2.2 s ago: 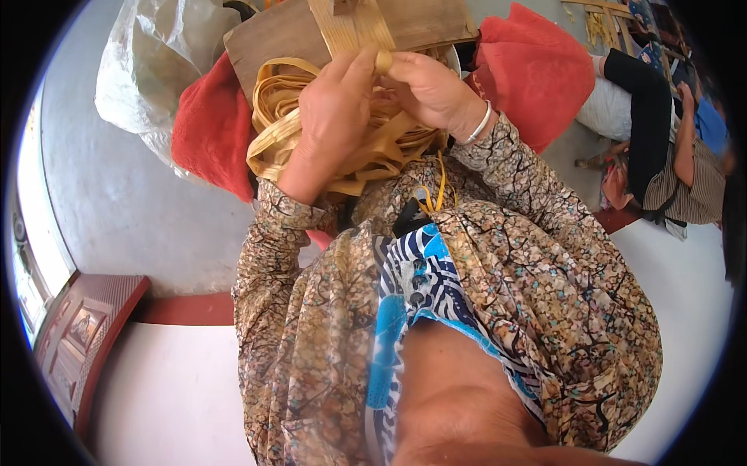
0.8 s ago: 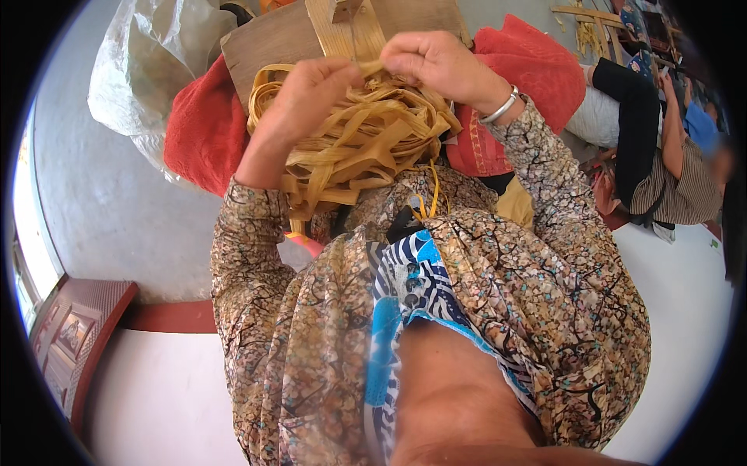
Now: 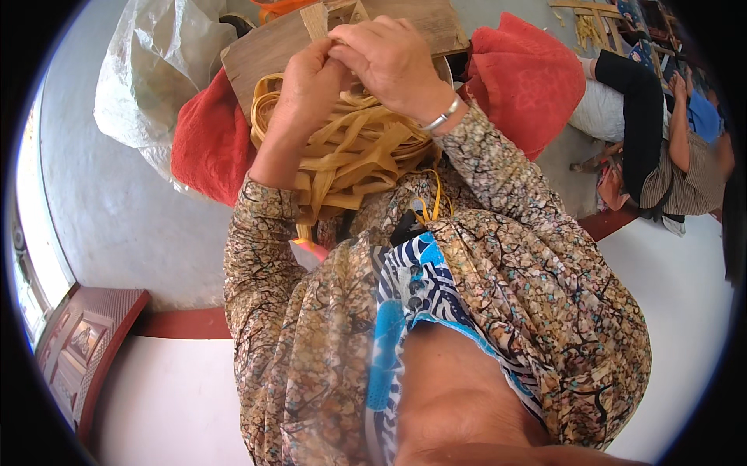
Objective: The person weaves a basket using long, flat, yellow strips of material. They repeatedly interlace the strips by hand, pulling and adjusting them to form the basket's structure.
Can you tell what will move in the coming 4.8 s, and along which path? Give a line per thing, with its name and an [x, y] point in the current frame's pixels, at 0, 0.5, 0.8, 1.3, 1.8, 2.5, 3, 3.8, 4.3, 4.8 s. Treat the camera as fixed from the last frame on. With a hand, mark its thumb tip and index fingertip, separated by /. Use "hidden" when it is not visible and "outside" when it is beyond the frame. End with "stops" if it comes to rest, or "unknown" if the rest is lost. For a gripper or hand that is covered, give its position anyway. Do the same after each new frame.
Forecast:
long flat yellow strip: [348, 72] [362, 85] [357, 45] [369, 84] [363, 68] [365, 85] [365, 89] [352, 59] [314, 145] [356, 62]
left hand: [345, 48]/[352, 57] [332, 60]/[355, 65] [368, 70]/[373, 59] [348, 96]/[356, 71] [359, 73]/[353, 71] [338, 105]/[337, 101] [352, 89]/[360, 98] [330, 50]/[330, 55] [301, 62]/[311, 83] [363, 85]/[368, 76]
right hand: [341, 47]/[347, 44] [344, 75]/[317, 90] [352, 56]/[346, 50] [362, 79]/[347, 92] [364, 78]/[361, 72] [376, 96]/[387, 84] [376, 91]/[378, 86] [389, 51]/[385, 42] [317, 128]/[323, 142] [356, 65]/[354, 58]

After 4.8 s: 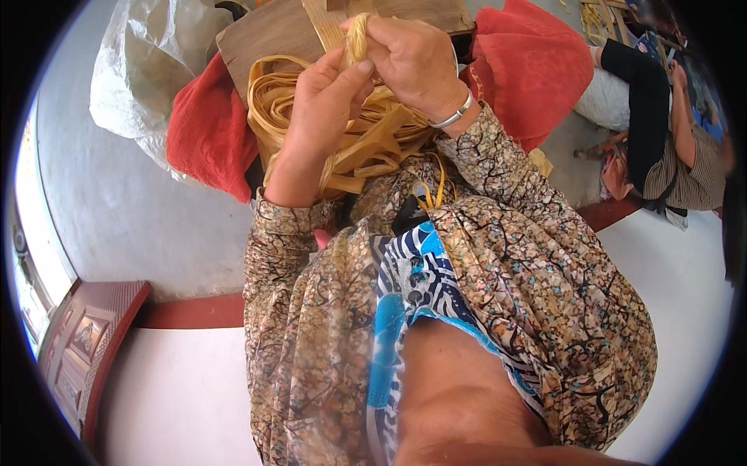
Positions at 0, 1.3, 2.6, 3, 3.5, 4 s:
long flat yellow strip: [357, 40] [361, 76] [354, 33] [376, 30] [380, 56] [401, 97]
left hand: [364, 63]/[369, 54] [342, 99]/[344, 93] [334, 30]/[331, 29] outside outside [380, 111]/[383, 95]
right hand: [357, 42]/[355, 36] [395, 29]/[381, 12] [379, 21]/[378, 16] [391, 42]/[374, 23] [401, 59]/[395, 50] [418, 107]/[418, 100]

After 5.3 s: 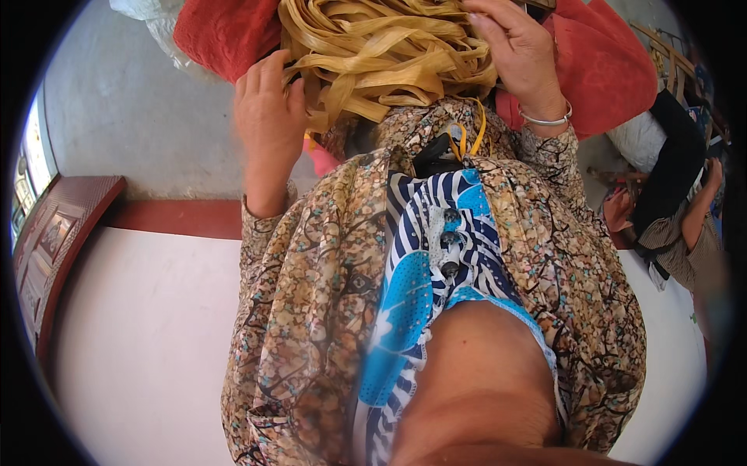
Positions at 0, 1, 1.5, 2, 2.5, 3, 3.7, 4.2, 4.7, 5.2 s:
long flat yellow strip: hidden [318, 154] [420, 59] [507, 48] [516, 27] [457, 40] outside [470, 0] [463, 2] [448, 2]
left hand: [297, 76]/[291, 60] [78, 270]/[110, 259] [339, 70]/[329, 47] [476, 51]/[471, 55] [506, 44]/[511, 51] outside/[454, 12] [465, 11]/[470, 1] [477, 12]/outside outside/[426, 9] outside
right hand: [474, 20]/[468, 6] [520, 118]/[518, 109] [491, 116]/[486, 100] [528, 64]/[545, 68] [510, 38]/[535, 52] [458, 56]/[447, 62] outside [462, 0]/outside outside [475, 16]/[475, 10]

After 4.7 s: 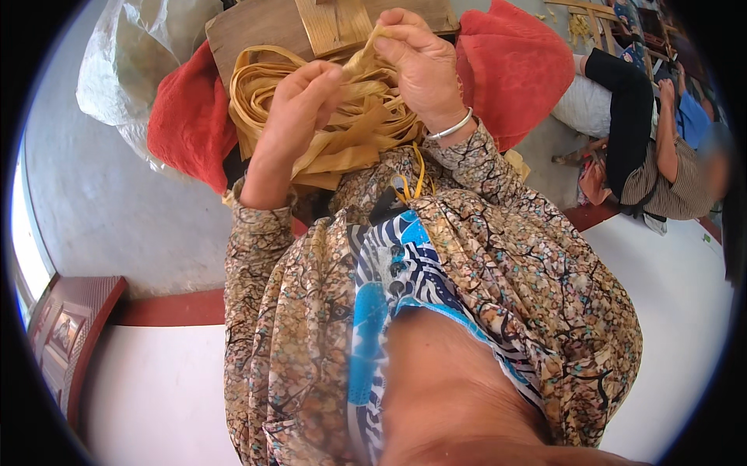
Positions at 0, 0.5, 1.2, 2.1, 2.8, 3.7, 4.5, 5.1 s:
long flat yellow strip: [363, 58] [353, 62] [365, 67] [343, 17] [336, 69] [355, 79] [361, 67] [364, 83]
left hand: [331, 65]/[337, 75] [324, 67]/[320, 62] [348, 71]/[349, 75] [320, 13]/[319, 15] [321, 83]/[316, 87] [336, 93]/[342, 70] [339, 88]/[355, 101] [351, 91]/[352, 88]
right hand: [369, 45]/[368, 37] [381, 65]/[380, 59] [385, 59]/[380, 63] [364, 9]/[358, 10] [346, 66]/[364, 75] [348, 78]/[348, 86] [369, 40]/[360, 38] [379, 84]/[373, 76]

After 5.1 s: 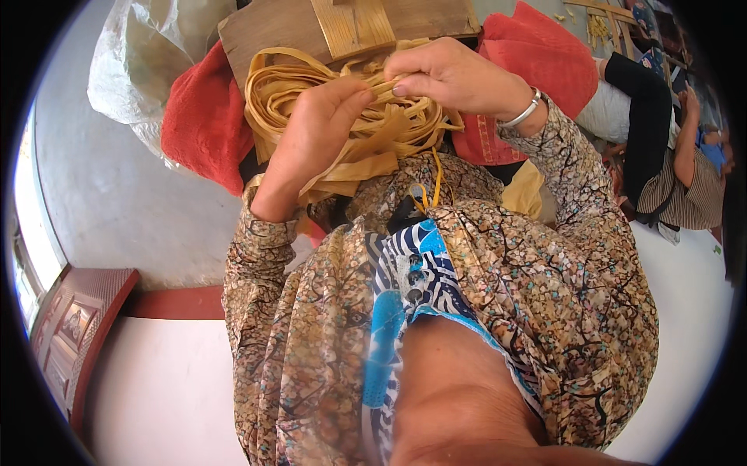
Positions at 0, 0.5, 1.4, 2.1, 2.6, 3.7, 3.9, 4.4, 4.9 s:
long flat yellow strip: [382, 87] [357, 18] [352, 146] [372, 77] [369, 55] [375, 78] [386, 78] [355, 16] [357, 49]
left hand: [368, 96]/[369, 92] [330, 20]/[333, 22] [329, 63]/[347, 83] [358, 87]/[361, 66] [372, 64]/[362, 54] [369, 94]/[368, 92] [372, 84]/[373, 94] [331, 18]/[333, 22] [366, 46]/[375, 52]
right hand: [397, 89]/[390, 80] [380, 9]/[378, 7] [334, 134]/[314, 144] [364, 79]/[358, 83] [370, 64]/[365, 62] [385, 91]/[383, 73] [400, 85]/[400, 77] [379, 8]/[377, 6] [347, 30]/[356, 26]

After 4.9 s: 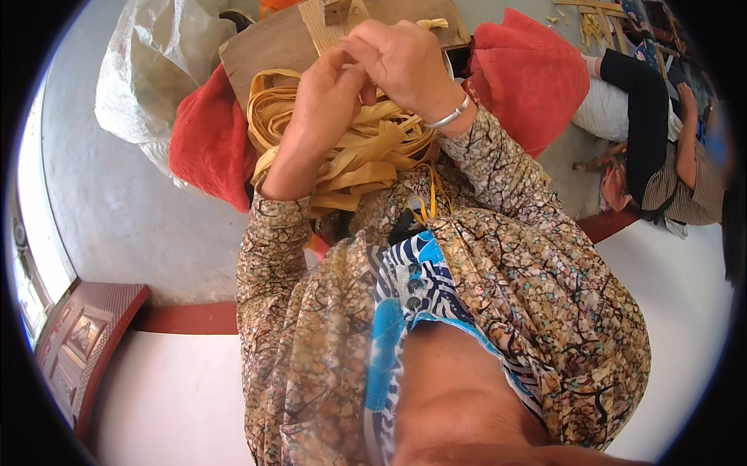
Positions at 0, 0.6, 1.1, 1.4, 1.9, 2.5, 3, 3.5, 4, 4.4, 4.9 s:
long flat yellow strip: [354, 70] [367, 52] [369, 93] [370, 87] [371, 83] [383, 113] [351, 33] [352, 77] [341, 152] [359, 51] [367, 83]
left hand: [362, 67]/[372, 71] [375, 73]/[385, 66] [352, 101]/[353, 80] [369, 98]/[367, 72] [363, 120]/[367, 135] [369, 122]/[365, 119] [325, 37]/[328, 40] [345, 50]/[355, 51] [285, 84]/[324, 93] [367, 76]/[373, 71] [367, 97]/[365, 68]
right hand: [343, 52]/[351, 47] [357, 52]/[339, 42] [359, 90]/[358, 100] [365, 89]/[353, 93] [378, 51]/[371, 58] [397, 104]/[393, 95] [373, 25]/[370, 20] [342, 48]/[350, 42] [303, 155]/[278, 161] [352, 53]/[346, 39] [362, 82]/[345, 85]

